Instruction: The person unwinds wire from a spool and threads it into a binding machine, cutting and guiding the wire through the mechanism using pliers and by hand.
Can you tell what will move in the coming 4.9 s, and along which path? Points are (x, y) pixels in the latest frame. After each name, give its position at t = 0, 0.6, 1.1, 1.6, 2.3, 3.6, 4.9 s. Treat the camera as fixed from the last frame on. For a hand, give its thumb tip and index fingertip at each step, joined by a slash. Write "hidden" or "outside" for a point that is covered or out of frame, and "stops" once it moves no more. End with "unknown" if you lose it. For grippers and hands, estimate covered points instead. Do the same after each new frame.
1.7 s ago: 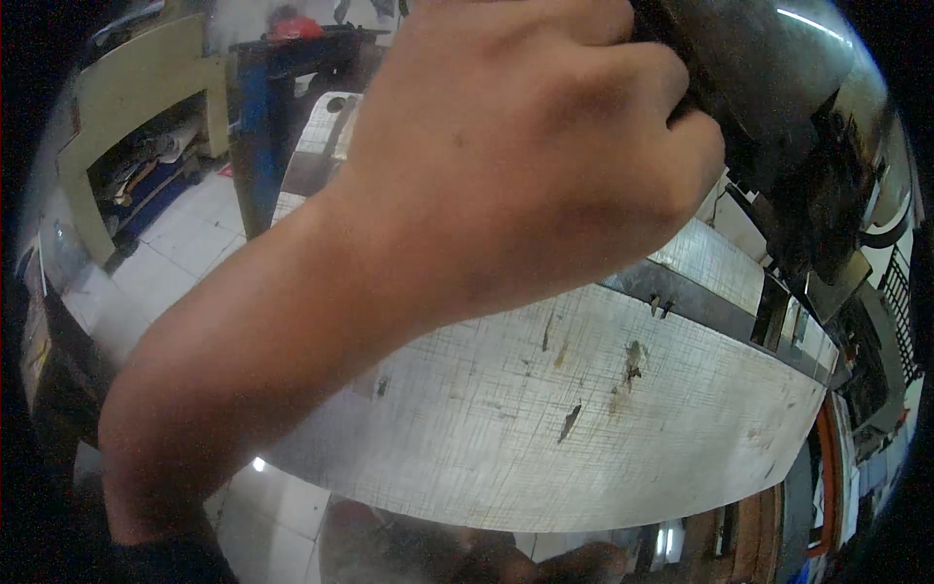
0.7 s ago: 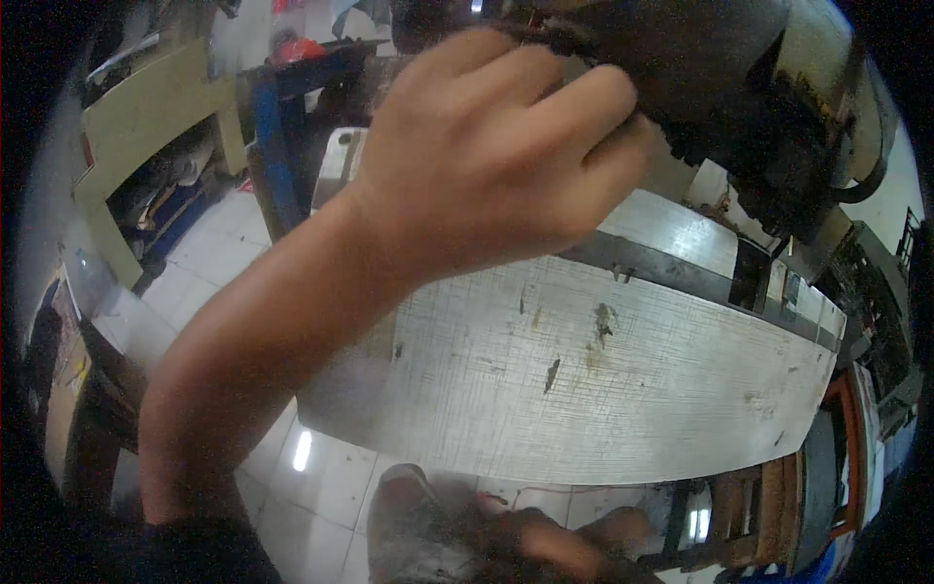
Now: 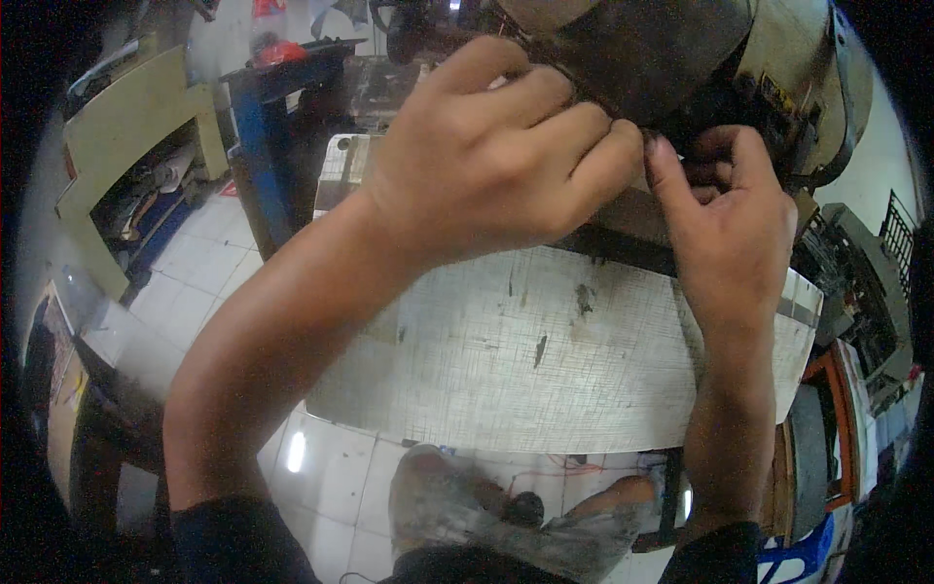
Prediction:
left hand: (577, 165)/(605, 130) (570, 164)/(597, 139) (582, 165)/(586, 150) (596, 185)/(607, 162) (576, 170)/(630, 149) (585, 129)/(584, 130) (519, 231)/(583, 175)
right hand: (657, 141)/(697, 143) (660, 161)/(693, 153) (668, 161)/(681, 130) (662, 159)/(706, 140) (659, 158)/(699, 154) (669, 159)/(706, 155) (668, 152)/(705, 134)

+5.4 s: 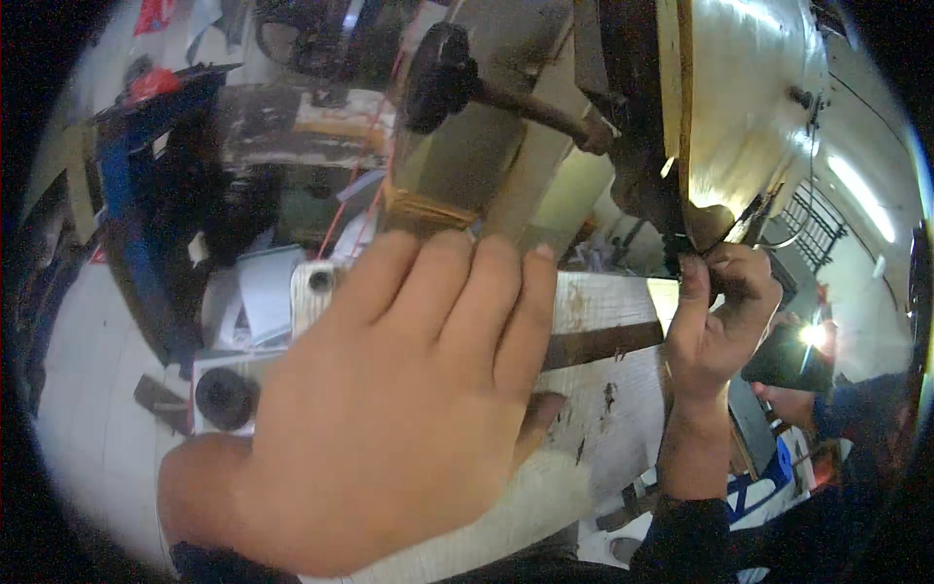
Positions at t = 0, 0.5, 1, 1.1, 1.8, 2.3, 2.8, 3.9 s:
left hand: (522, 397)/(542, 260) (525, 399)/(530, 265) (496, 402)/(533, 264) (507, 371)/(592, 256) unknown
right hand: (691, 259)/(728, 259) (691, 267)/(723, 265) (672, 260)/(716, 257) (672, 249)/(714, 247) (497, 552)/(487, 537) (433, 524)/(433, 507) (443, 541)/(437, 527) (685, 301)/(692, 250)

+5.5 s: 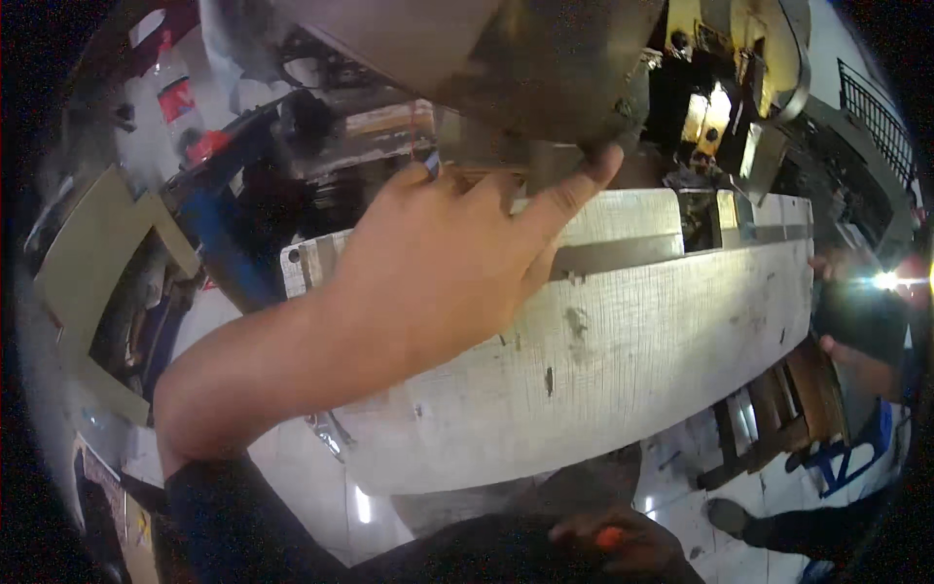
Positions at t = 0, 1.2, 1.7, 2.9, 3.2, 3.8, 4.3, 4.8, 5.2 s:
orange-handled needle-nose pliers: (609, 539) (793, 183) (793, 174) (638, 300) (636, 299) (675, 288) (683, 272) (686, 263) (708, 269)
left hand: (535, 246)/(606, 155) (550, 267)/(590, 181) (562, 276)/(598, 180) (544, 254)/(544, 189) (553, 265)/(548, 182) (530, 272)/(569, 160) (506, 253)/(574, 139) (500, 289)/(542, 170) (430, 325)/(424, 195)
right hand: (597, 565)/(593, 523) (831, 338)/(828, 340) (835, 355)/(831, 334) (597, 332)/(619, 352) (619, 319)/(614, 338) (671, 308)/(655, 315) (685, 289)/(671, 280) (690, 280)/(672, 277) (710, 284)/(697, 281)

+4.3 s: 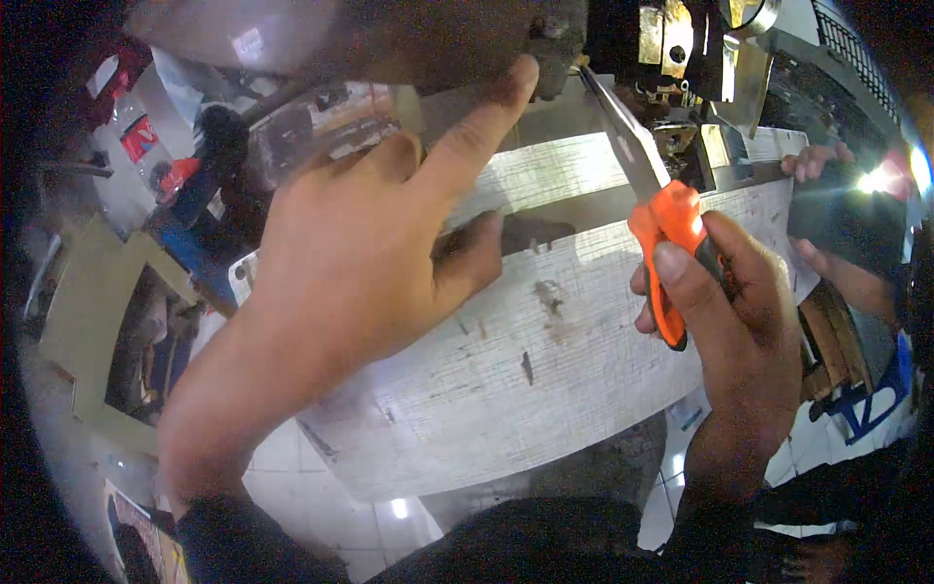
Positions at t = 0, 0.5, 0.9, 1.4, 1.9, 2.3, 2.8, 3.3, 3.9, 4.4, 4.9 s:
orange-handled needle-nose pliers: (664, 213) (667, 201) (696, 206) (709, 221) (715, 231) (699, 333) (735, 295) (774, 280) (801, 268) (819, 282) (819, 258)
left hand: (451, 226)/(497, 81) (451, 267)/(464, 124) (380, 321)/(341, 183) (391, 301)/(350, 185) (378, 333)/(337, 204) (351, 289)/(322, 202) (302, 305)/(267, 237) (314, 310)/(283, 242) (343, 271)/(297, 192) (401, 291)/(328, 202) (183, 85)/(183, 84)
right hand: (668, 235)/(654, 225) (673, 222)/(655, 221) (700, 224)/(686, 221) (711, 242)/(697, 232) (729, 248)/(707, 233) (713, 384)/(667, 336) (741, 341)/(713, 311) (756, 282)/(741, 256) (796, 294)/(792, 264) (800, 289)/(800, 273) (803, 266)/(788, 249)

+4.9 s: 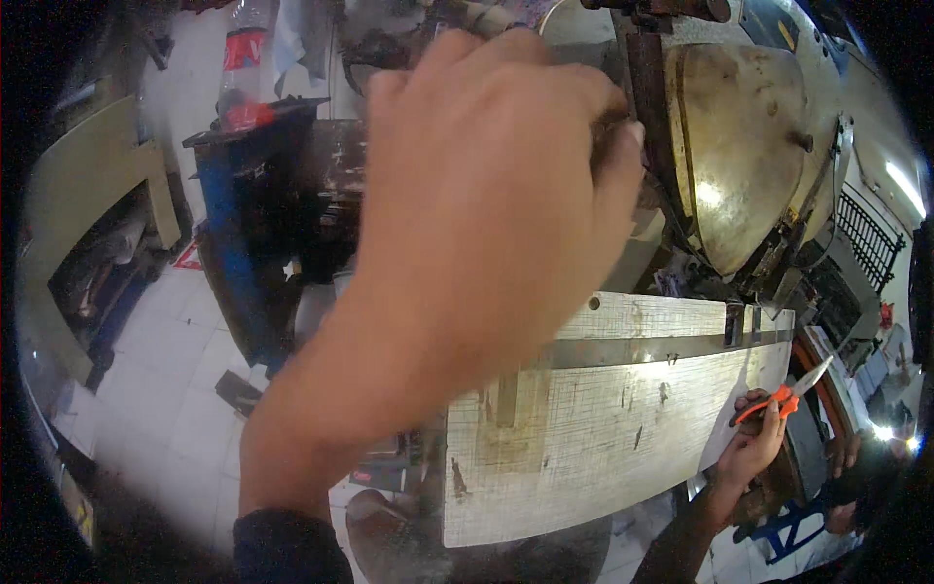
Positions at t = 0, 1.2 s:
left hand: (624, 132)/(580, 105) (659, 141)/(626, 156)

